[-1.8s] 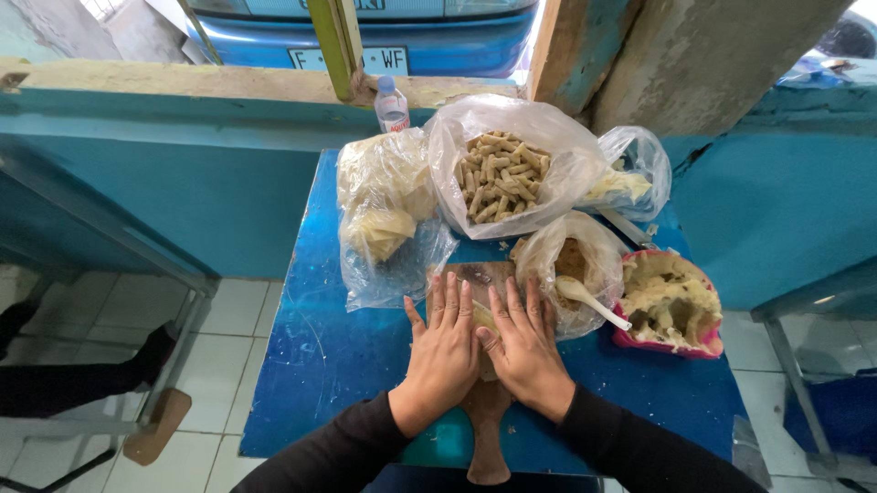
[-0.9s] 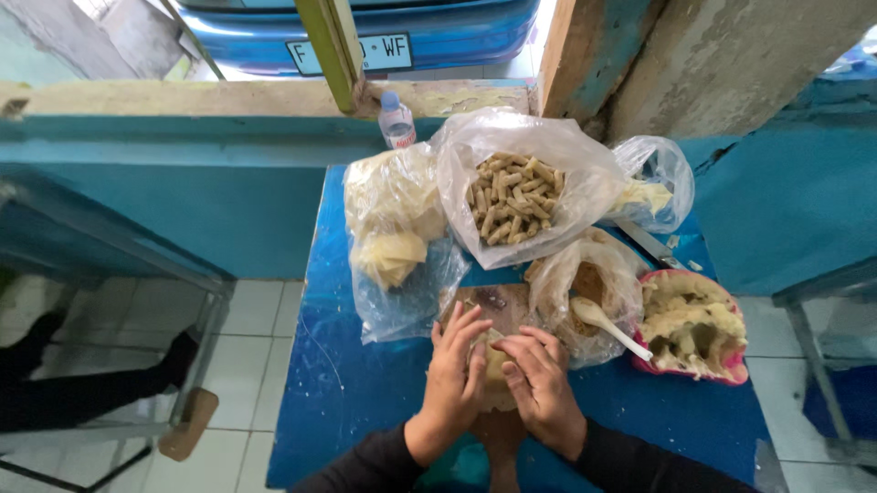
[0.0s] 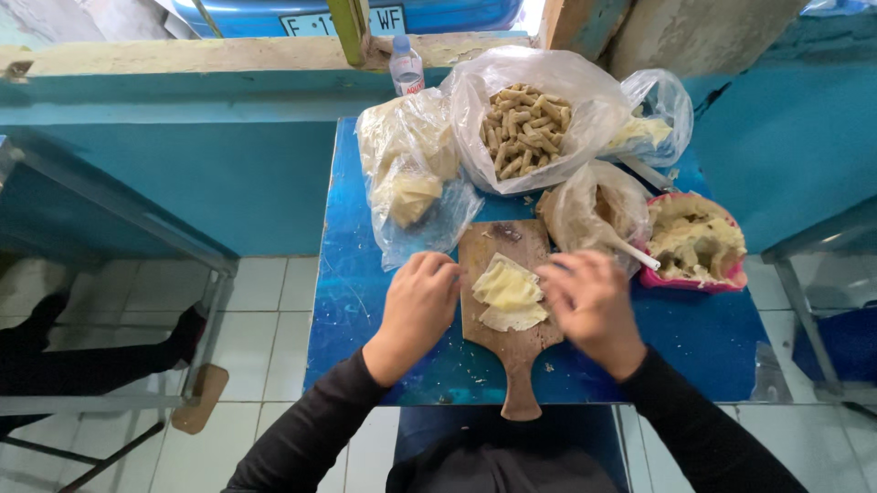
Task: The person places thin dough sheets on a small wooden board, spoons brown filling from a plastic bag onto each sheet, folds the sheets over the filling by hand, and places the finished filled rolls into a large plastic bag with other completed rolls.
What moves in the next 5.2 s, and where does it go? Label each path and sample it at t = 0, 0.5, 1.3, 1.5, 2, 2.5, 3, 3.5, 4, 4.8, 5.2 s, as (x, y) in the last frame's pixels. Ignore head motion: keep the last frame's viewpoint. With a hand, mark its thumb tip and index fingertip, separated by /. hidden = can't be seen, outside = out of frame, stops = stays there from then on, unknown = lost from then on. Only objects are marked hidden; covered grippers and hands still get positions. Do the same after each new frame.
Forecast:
small clear bag of dough sheets: (417, 212) (417, 212) (425, 193) (423, 197) (420, 205) (393, 199) stops
small stack of dough sheets: hidden hidden hidden hidden (456, 218) (566, 278) (538, 306) (535, 311) (524, 326) (436, 318) (463, 325)
left hand: (458, 286)/(459, 276) (485, 293)/(486, 262) (402, 185)/(398, 176) (397, 189)/(384, 185) (406, 215)/(429, 184) (398, 228)/(377, 213) (517, 309)/(528, 278) (516, 343)/(526, 282) (513, 344)/(504, 276) (422, 333)/(395, 284) (447, 345)/(421, 288)
right hand: (546, 291)/(541, 271) (541, 326)/(534, 291) (407, 178)/(393, 167) (401, 184)/(402, 172) (474, 207)/(466, 202) (586, 266)/(572, 268) (554, 311)/(545, 297) (542, 338)/(543, 326) (542, 330)/(536, 332) (513, 329)/(516, 321) (501, 350)/(505, 330)

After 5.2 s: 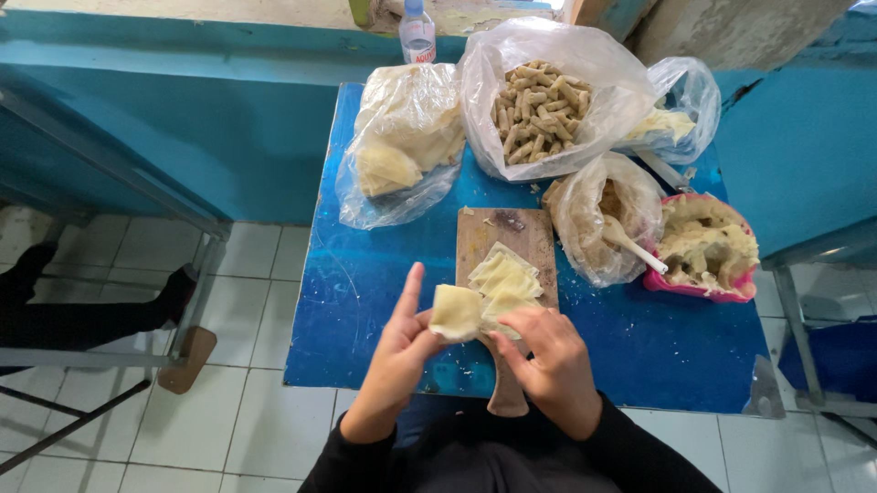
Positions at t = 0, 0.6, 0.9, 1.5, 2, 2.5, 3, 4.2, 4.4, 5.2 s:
small stack of dough sheets: (456, 312) (495, 319) (498, 320) (499, 330) (429, 319) (446, 322) (471, 332) (413, 210) (403, 211) (403, 211)
left hand: (439, 332)/(416, 271) (476, 343)/(456, 269) (494, 342)/(460, 269) (484, 351)/(459, 273) (414, 333)/(381, 274) (436, 338)/(402, 274) (465, 336)/(430, 273) (406, 214)/(399, 170) (463, 268)/(460, 268) (482, 316)/(477, 302)
right hand: (494, 341)/(500, 322) (504, 338)/(503, 329) (506, 344)/(504, 333) (541, 317)/(531, 316) (534, 321)/(537, 312) (494, 352)/(498, 337) (536, 320)/(535, 313) (510, 354)/(512, 337) (531, 316)/(537, 305) (544, 315)/(558, 306)

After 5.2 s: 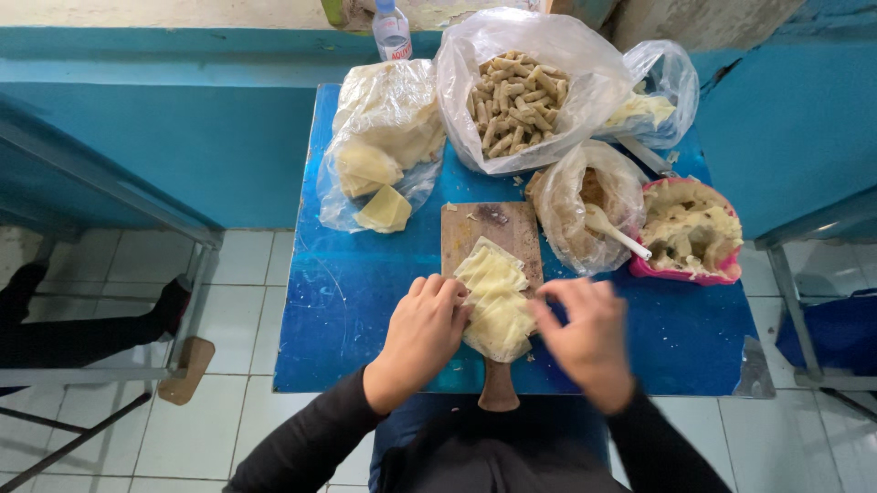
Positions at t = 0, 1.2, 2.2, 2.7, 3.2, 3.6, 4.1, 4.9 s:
left hand: (468, 310)/(463, 297) (500, 386)/(496, 320) (486, 341)/(478, 328) (493, 343)/(483, 337) (498, 343)/(487, 335) (483, 331)/(482, 319) (484, 323)/(476, 305) (472, 304)/(467, 277)
right hand: (531, 306)/(544, 296) (717, 298)/(723, 280) (543, 324)/(506, 294) (517, 341)/(509, 295) (528, 337)/(519, 285) (522, 321)/(516, 272) (519, 312)/(510, 268) (528, 299)/(524, 259)

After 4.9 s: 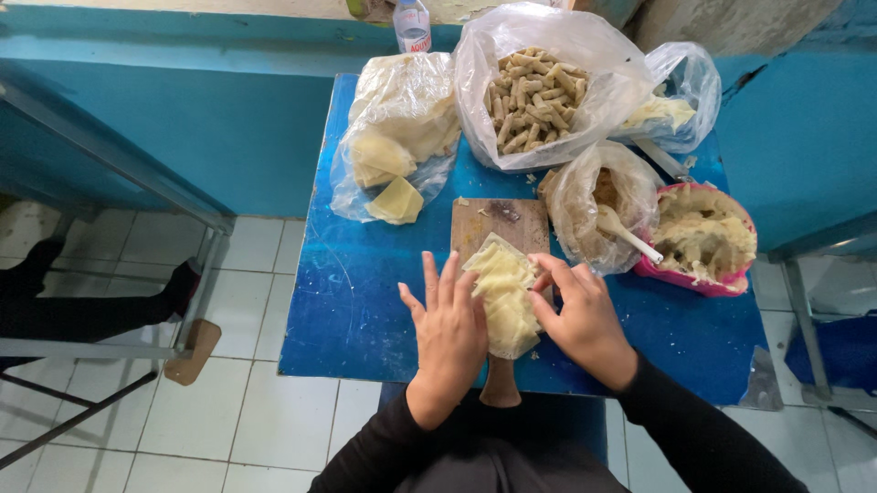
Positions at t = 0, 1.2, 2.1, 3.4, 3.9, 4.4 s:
left hand: (479, 301)/(475, 274) (479, 326)/(466, 273) (485, 313)/(471, 268) stops
right hand: (534, 299)/(533, 258) (530, 297)/(483, 285) (541, 245)/(502, 225) (547, 330)/(504, 300) (521, 375)/(495, 335) (541, 296)/(491, 287)

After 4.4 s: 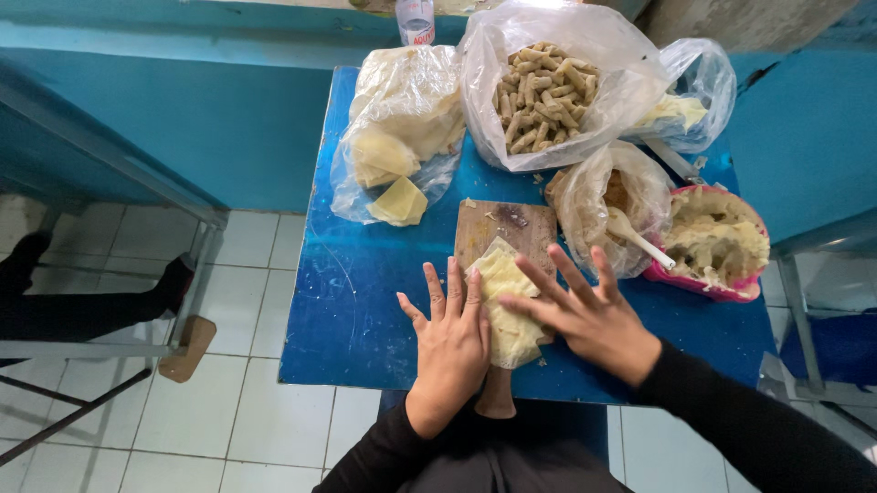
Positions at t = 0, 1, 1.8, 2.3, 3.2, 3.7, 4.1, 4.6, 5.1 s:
right hand: (547, 299)/(496, 291) (537, 262)/(489, 244) (587, 339)/(524, 328) (566, 337)/(522, 307) (570, 272)/(531, 241) (559, 320)/(506, 301) (569, 295)/(515, 271) (545, 287)/(509, 259) (637, 271)/(623, 250)

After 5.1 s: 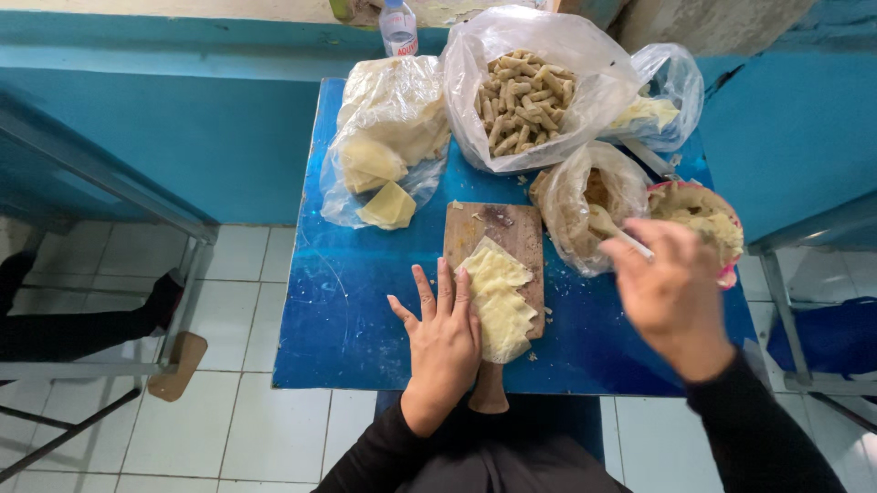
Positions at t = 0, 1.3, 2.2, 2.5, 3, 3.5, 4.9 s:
white plastic spoon: (619, 234) (619, 234) (619, 234) (619, 234) (610, 227) (615, 218) (636, 206)
left hand: (473, 312)/(461, 269) (470, 313)/(458, 270) (537, 254)/(532, 218) (569, 200)/(545, 164) (567, 197)/(548, 169) (551, 202)/(554, 157) (458, 256)/(474, 215)
right hand: (620, 267)/(606, 247) (611, 155)/(603, 147) (606, 166)/(602, 147) (618, 150)/(603, 141) (627, 268)/(607, 232) (605, 228)/(593, 206) (654, 193)/(648, 200)

